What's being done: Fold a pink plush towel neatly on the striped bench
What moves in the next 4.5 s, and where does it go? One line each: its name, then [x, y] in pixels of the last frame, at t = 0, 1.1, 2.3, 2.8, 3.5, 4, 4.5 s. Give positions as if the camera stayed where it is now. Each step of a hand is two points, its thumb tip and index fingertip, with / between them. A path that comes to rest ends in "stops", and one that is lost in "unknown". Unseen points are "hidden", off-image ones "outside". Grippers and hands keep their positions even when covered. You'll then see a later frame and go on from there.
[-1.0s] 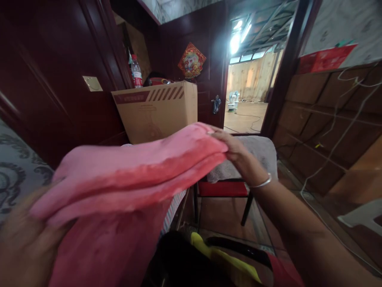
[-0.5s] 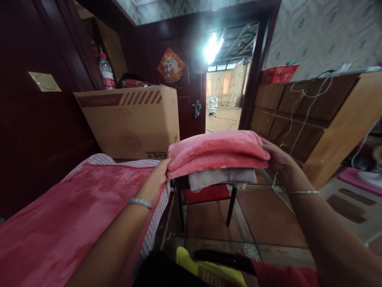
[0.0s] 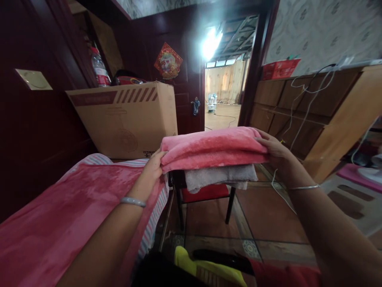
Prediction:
pink plush towel: [214, 147] [222, 153] [208, 130] [225, 163] [218, 160] [219, 159] [215, 162]
left hand: [172, 151]/[171, 146] [179, 157]/[180, 156] [165, 155]/[173, 158] [159, 153]/[166, 148] [187, 145]/[184, 140] [188, 142]/[183, 137] [190, 151]/[180, 143]
right hand: [251, 138]/[250, 128] [288, 161]/[270, 164] unknown

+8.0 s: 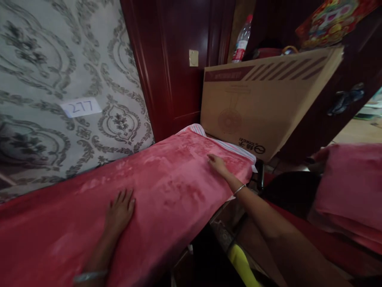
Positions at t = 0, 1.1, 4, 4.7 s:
left hand: [130, 199]/[129, 190] [131, 207]/[132, 194] outside outside
right hand: [208, 161]/[205, 155] [220, 142]/[221, 143] [179, 177]/[179, 174] [128, 213]/[128, 214]

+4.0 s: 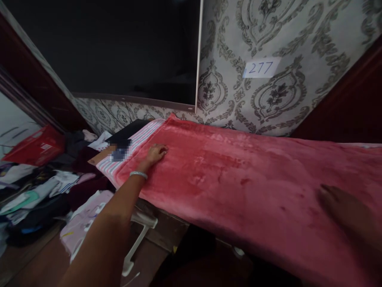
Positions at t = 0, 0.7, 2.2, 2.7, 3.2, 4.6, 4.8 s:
pink plush towel: [269, 183] [269, 183] [269, 183] [269, 183] [261, 180] stops
left hand: [164, 151]/[167, 150] [164, 147]/[166, 148] [150, 145]/[149, 143] [152, 144]/[152, 139] [149, 143]/[151, 143] [137, 129]/[137, 130] [138, 130]/[138, 131]
right hand: [312, 188]/[309, 184] [235, 170]/[233, 171] [235, 168]/[234, 172] [235, 167]/[234, 171] [236, 166]/[234, 170] [225, 165]/[224, 168] [233, 161]/[231, 166]

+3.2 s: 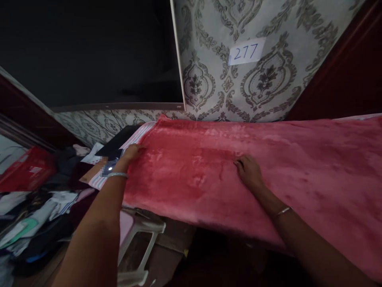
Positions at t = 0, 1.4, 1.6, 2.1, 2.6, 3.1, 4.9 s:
pink plush towel: [263, 171] [265, 179] [268, 180] [274, 186] [269, 190] [269, 192] [278, 178]
left hand: [141, 150]/[143, 150] [125, 138]/[125, 139] [126, 139]/[127, 140] [127, 142]/[130, 145] [133, 158]/[132, 153] [131, 156]/[129, 154] [103, 86]/[102, 83]
right hand: [235, 161]/[233, 165] [223, 161]/[223, 164] [230, 157]/[230, 161] [227, 165]/[229, 168] [230, 165]/[233, 170] [230, 168]/[232, 170] [294, 72]/[295, 75]

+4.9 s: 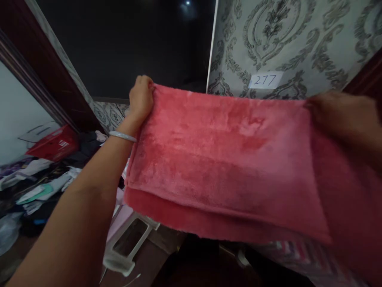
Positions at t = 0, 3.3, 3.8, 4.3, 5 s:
pink plush towel: [275, 171] [248, 162] [250, 161] [261, 158] [346, 179]
right hand: [302, 101]/[305, 103] outside outside unknown

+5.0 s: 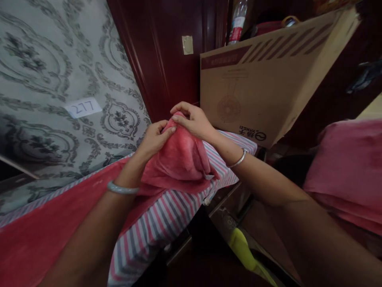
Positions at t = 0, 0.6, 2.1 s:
pink plush towel: [137, 182] [154, 167] [113, 204]
left hand: [177, 128]/[172, 134] [166, 120]/[161, 126] unknown
right hand: [169, 116]/[170, 114] [208, 172]/[207, 164] [185, 163]/[186, 163]

